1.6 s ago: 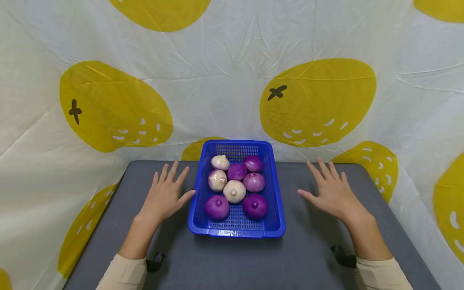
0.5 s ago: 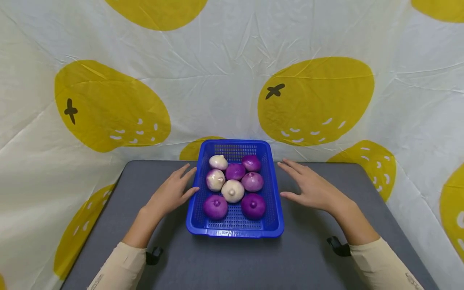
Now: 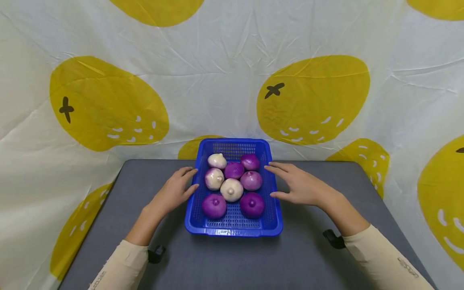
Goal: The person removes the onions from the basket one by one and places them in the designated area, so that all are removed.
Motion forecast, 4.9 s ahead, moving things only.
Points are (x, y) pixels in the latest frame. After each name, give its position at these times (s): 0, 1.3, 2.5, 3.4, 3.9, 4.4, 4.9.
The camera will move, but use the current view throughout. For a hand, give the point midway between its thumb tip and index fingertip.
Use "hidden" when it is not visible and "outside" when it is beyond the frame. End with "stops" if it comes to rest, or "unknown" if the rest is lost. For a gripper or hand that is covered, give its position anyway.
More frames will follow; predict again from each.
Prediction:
dark purple onion: (252, 205) (252, 205) (250, 208) (251, 196) (267, 170) (284, 161) (288, 162)
right hand: (273, 182) (251, 202) (251, 209) (251, 195) (271, 169) (289, 157) (294, 157)

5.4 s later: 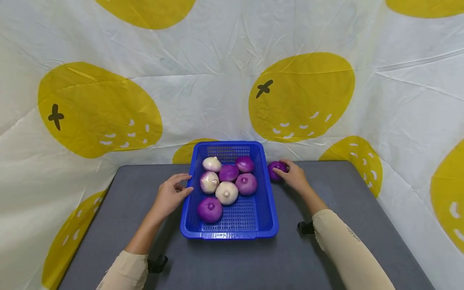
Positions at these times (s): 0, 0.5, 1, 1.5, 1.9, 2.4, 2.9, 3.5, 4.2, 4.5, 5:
right hand: (282, 165) (283, 165) (282, 167) (281, 167) (281, 167) (283, 164) (280, 159) (262, 156) (229, 168) (219, 181) (211, 199)

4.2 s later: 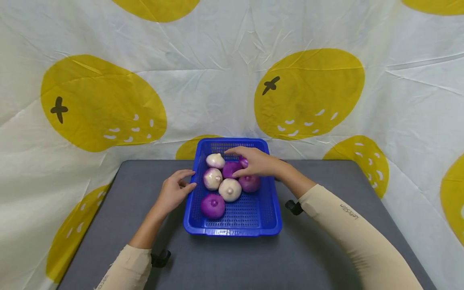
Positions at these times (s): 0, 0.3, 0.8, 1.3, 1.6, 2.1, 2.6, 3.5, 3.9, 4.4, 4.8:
purple onion: (213, 206) (213, 206) (213, 206) (213, 206) (212, 207) (212, 207) (216, 201) (246, 179) (270, 166) (293, 160) (300, 159)
right hand: (233, 165) (223, 178) (214, 196) (213, 204) (212, 206) (213, 207) (217, 202) (249, 179) (274, 165) (300, 158) (306, 155)

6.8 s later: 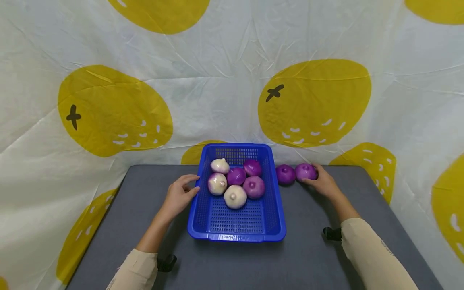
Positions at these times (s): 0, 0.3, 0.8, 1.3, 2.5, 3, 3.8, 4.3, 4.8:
right hand: (314, 172) (313, 172) (314, 171) (311, 162) (251, 175) (239, 188) (238, 196) (235, 200) (233, 203)

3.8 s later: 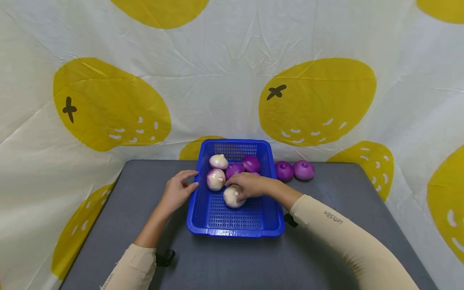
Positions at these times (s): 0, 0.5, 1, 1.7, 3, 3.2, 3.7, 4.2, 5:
white onion: (234, 196) (232, 198) (232, 200) (241, 191) (309, 161) (318, 160) (327, 165) (326, 169) (325, 172)
right hand: (236, 194) (234, 198) (232, 200) (241, 190) (315, 157) (324, 156) (335, 160) (337, 163) (335, 165)

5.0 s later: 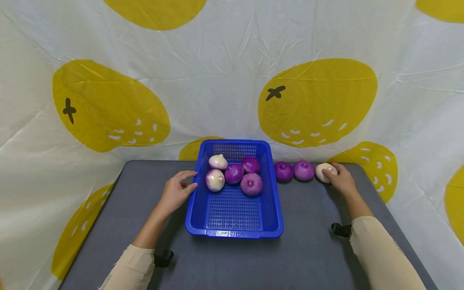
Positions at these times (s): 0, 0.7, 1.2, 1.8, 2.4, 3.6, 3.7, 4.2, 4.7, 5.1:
right hand: (335, 166) (334, 166) (334, 162) (309, 155) (274, 161) (252, 185) (252, 185) (254, 187) (252, 186) (251, 183)

